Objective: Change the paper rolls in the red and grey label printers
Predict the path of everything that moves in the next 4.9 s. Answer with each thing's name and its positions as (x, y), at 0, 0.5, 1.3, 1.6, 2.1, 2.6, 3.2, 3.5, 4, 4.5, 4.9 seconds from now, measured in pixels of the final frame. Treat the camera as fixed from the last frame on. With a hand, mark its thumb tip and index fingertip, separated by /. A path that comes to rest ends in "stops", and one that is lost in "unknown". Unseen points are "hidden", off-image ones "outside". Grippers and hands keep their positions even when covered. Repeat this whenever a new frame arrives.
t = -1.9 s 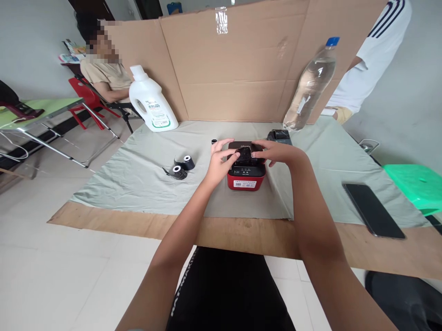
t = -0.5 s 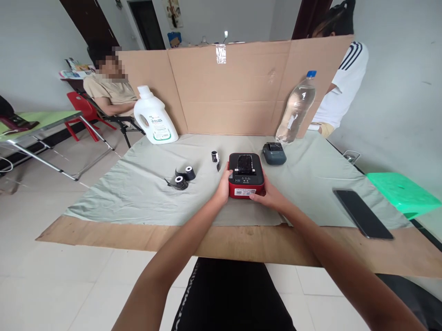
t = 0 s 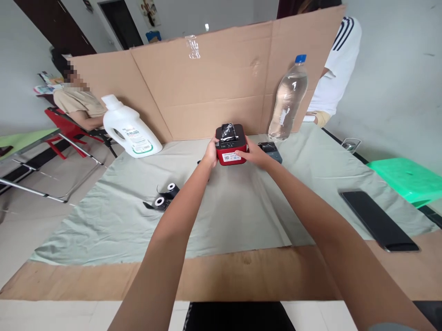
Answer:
grey label printer: (271, 152) (263, 151) (240, 196) (242, 197) (242, 194) (242, 194) (243, 194) (243, 195) stops
left hand: (220, 139)/(224, 137) (227, 158)/(217, 147) (233, 209)/(234, 185) (228, 206)/(231, 188) (227, 204)/(233, 189) (229, 203)/(231, 187) (230, 203)/(232, 188) (226, 202)/(234, 188) (224, 201)/(229, 183) (227, 204)/(234, 187) (228, 204)/(233, 189)
right hand: (235, 153)/(237, 135) (253, 155)/(269, 137) (235, 203)/(254, 180) (235, 204)/(256, 180) (236, 202)/(253, 182) (236, 202)/(253, 184) (236, 201)/(253, 185) (235, 203)/(256, 183) (235, 203)/(257, 180) (235, 203)/(255, 182) (235, 203)/(253, 184)

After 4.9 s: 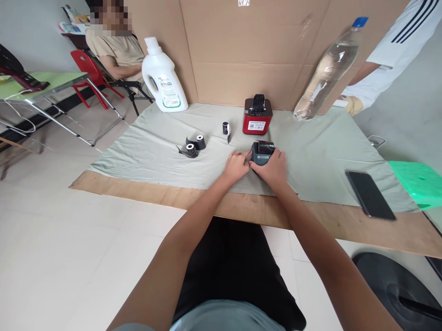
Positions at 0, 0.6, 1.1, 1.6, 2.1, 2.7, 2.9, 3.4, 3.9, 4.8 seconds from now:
black paper roll: hidden hidden hidden hidden hidden hidden hidden (263, 150) (263, 150) (248, 132)
left hand: (245, 162)/(251, 152) (247, 161)/(252, 150) (247, 162)/(253, 149) (246, 160)/(251, 158) (243, 156)/(252, 150) (245, 157)/(254, 143) (245, 158)/(254, 141) (249, 147)/(256, 130) (250, 147)/(250, 129) (242, 131)/(249, 132)
right hand: (251, 163)/(271, 150) (253, 163)/(274, 147) (253, 164)/(272, 150) (253, 164)/(269, 151) (253, 164)/(270, 150) (259, 156)/(272, 144) (268, 151)/(277, 141) (283, 147)/(278, 144) (273, 145)/(269, 147) (250, 138)/(251, 131)

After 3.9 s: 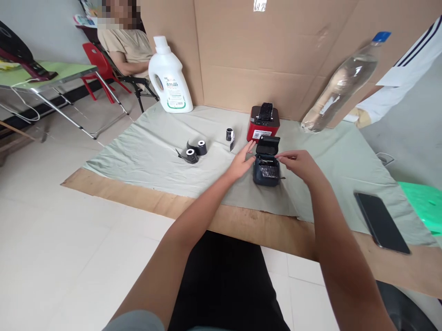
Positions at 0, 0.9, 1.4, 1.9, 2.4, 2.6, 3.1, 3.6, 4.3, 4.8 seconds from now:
black paper roll: (202, 148) (202, 148) (202, 148) (202, 148) (202, 148) (201, 146) (240, 127) (275, 156) (267, 158) (267, 160)
black paper roll: (267, 163) (253, 143) (245, 140) (234, 119) (210, 136) stops
left hand: (254, 157)/(255, 138) (247, 141)/(253, 142) (248, 143)/(247, 137) (249, 144)/(248, 138) unknown
right hand: (278, 158)/(274, 159) (254, 150)/(256, 142) (248, 141)/(249, 136) (232, 121)/(229, 115) (201, 131)/(207, 128) (193, 143)/(199, 137) (240, 129)/(241, 123) (275, 159)/(276, 156) (272, 159)/(269, 156) (275, 142)/(277, 137)

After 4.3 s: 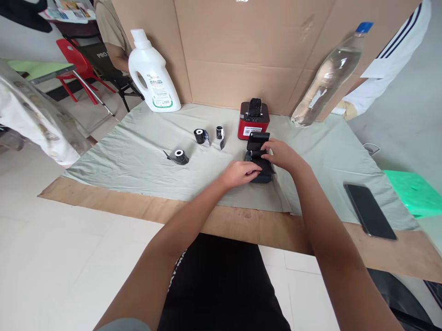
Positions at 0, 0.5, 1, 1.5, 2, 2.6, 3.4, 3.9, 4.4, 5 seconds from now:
red label printer: (253, 120) (253, 120) (253, 120) (253, 120) (253, 120) (253, 120) (253, 120) (255, 122) (255, 159) (253, 165)
grey label printer: (260, 165) (260, 165) (259, 167) (258, 166) (258, 167) (257, 162) (289, 127) (290, 131) stops
left hand: (257, 173)/(262, 173) (257, 169)/(261, 168) (259, 155)/(261, 156) (261, 144)/(257, 149) (250, 156)/(252, 146) (245, 152)/(249, 147) (256, 175)/(258, 162) (247, 131)/(247, 116) (233, 181)/(234, 153) (230, 184)/(235, 162)
right hand: (263, 156)/(261, 153) (265, 139)/(268, 134) (268, 161)/(262, 157) (265, 161)/(258, 153) (264, 162)/(257, 154) (247, 175)/(270, 151) (280, 133)/(304, 121) (251, 134)/(262, 118) (252, 178)/(268, 154) (251, 184)/(270, 159)

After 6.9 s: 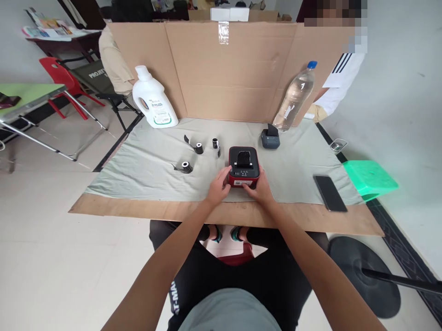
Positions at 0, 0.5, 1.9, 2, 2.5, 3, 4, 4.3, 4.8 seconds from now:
black paper roll: hidden (243, 160) (240, 164) (240, 164) (229, 158) (208, 158) (204, 153) (199, 161) (199, 161)
left hand: (226, 186)/(231, 168) (225, 185)/(231, 167) (236, 174)/(239, 173) (236, 174)/(239, 173) (216, 164)/(218, 157) (203, 164)/(202, 158) (221, 186)/(214, 187) (221, 189)/(215, 190) (221, 189)/(218, 190)
right hand: (243, 185)/(257, 163) (261, 170)/(255, 161) (241, 163)/(240, 166) (244, 163)/(241, 165) (234, 160)/(228, 158) (209, 163)/(204, 160) (205, 153)/(202, 150) (197, 163)/(197, 158) (196, 150)/(199, 148)

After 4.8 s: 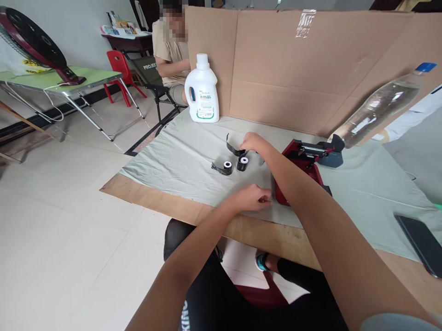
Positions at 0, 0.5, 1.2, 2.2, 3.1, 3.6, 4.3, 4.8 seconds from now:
red label printer: (301, 172) (301, 172) (306, 181) (306, 181) (304, 185) (300, 183) (302, 143) (300, 143)
black paper roll: (242, 150) (299, 165) (302, 174) (308, 177) hidden hidden hidden hidden
left hand: (270, 204)/(264, 204) (269, 198)/(263, 200) (297, 207)/(303, 203) (301, 204)/(311, 189) (309, 169)/(311, 168) (284, 174)/(283, 152) (287, 134)/(294, 133) (295, 163)/(295, 149)
right hand: (241, 151)/(244, 150) (303, 172)/(301, 162) (309, 178)/(302, 172) (323, 153)/(315, 157) (317, 177)/(309, 156) (315, 181)/(304, 169) (305, 154)/(306, 137) (316, 155)/(342, 146)

